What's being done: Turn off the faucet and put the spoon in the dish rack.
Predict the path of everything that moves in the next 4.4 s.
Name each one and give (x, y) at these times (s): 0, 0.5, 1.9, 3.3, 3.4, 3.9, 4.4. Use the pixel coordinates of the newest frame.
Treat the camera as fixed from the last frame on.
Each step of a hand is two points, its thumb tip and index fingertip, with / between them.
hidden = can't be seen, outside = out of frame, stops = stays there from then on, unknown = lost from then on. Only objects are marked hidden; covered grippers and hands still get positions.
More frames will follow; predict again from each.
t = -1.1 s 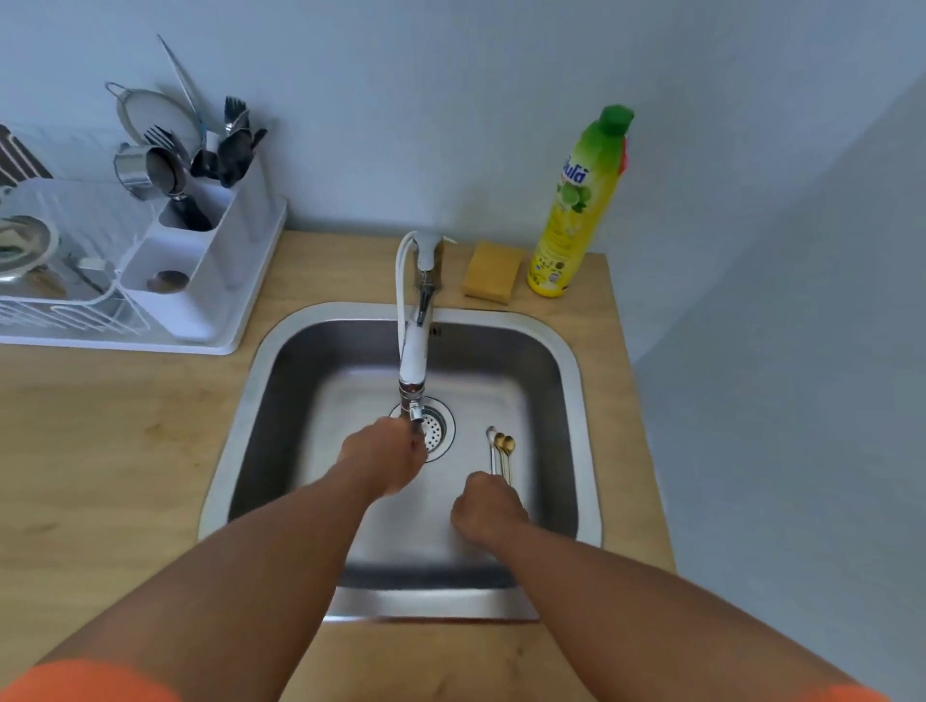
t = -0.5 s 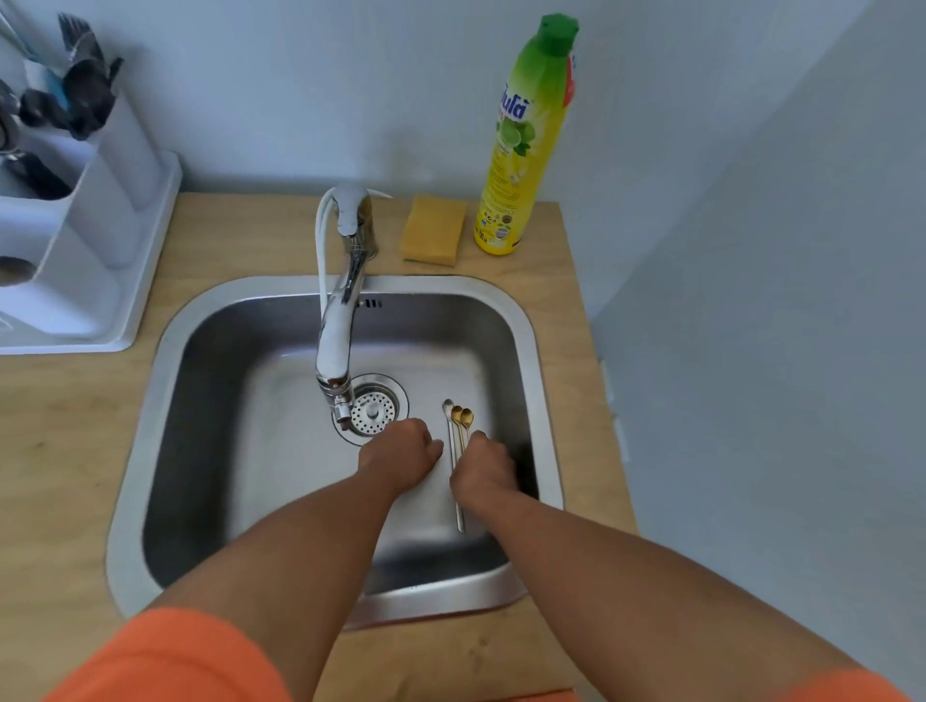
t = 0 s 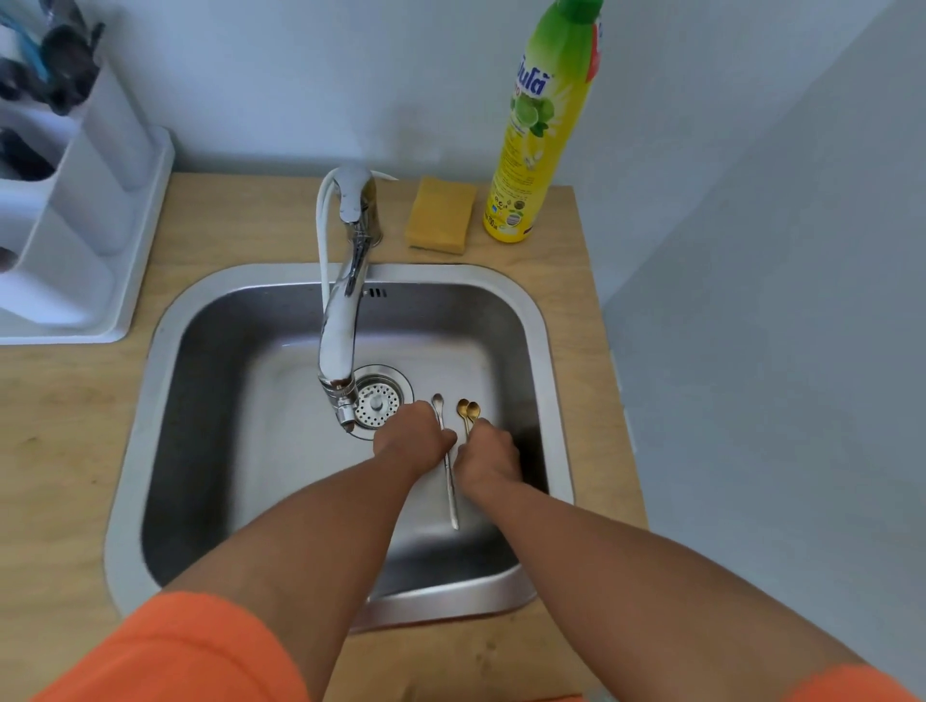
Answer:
long silver spoon: (447, 462) (389, 483) outside outside stops
small gold spoon: (476, 423) (476, 427) (109, 282) hidden hidden hidden hidden
small gold spoon with flower end: (466, 431) (466, 431) (466, 431) (466, 431) (466, 431) (466, 431) (470, 456)
left hand: (447, 434)/(428, 433) (395, 438)/(381, 452) outside (31, 398)/(35, 396) (38, 399)/(43, 397) (103, 418)/(104, 400) (111, 440)/(111, 386)
right hand: (470, 445)/(474, 438) (471, 441)/(476, 432) (107, 269)/(118, 289) (45, 238)/(40, 259) (96, 275)/(93, 293) (337, 466)/(328, 466) (472, 466)/(480, 456)

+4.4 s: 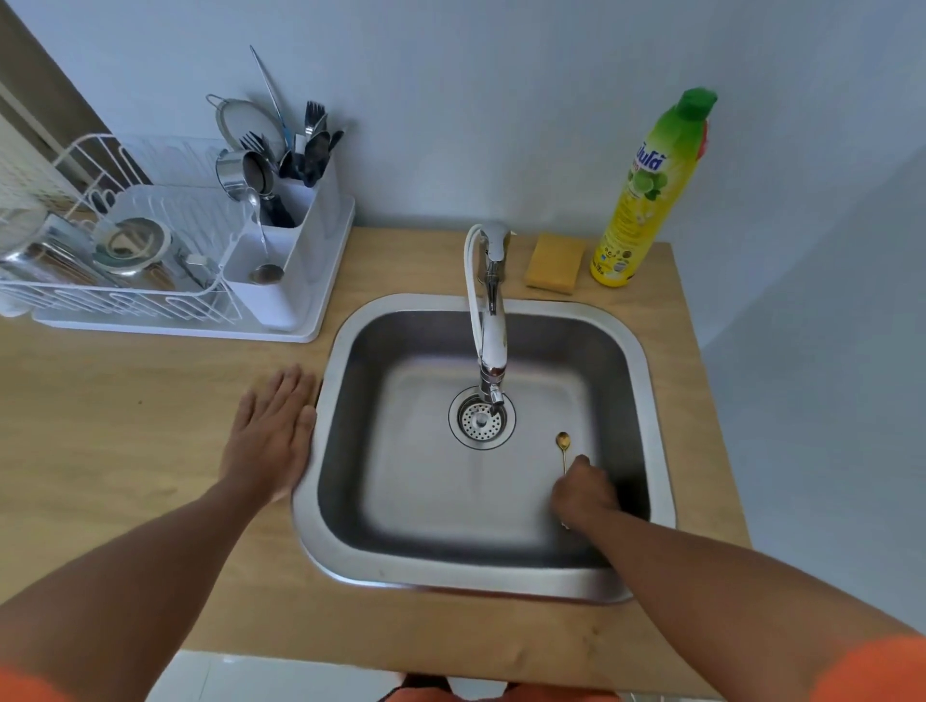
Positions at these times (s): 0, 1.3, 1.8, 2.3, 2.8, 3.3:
small gold spoon with flower end: (564, 475) (299, 308) (249, 145) (252, 228) (261, 254) (261, 254)
right hand: (568, 481)/(574, 474) (315, 334)/(328, 343) (273, 173)/(283, 183) (278, 221)/(267, 236) (325, 272)/(318, 284) (415, 238)/(413, 252)

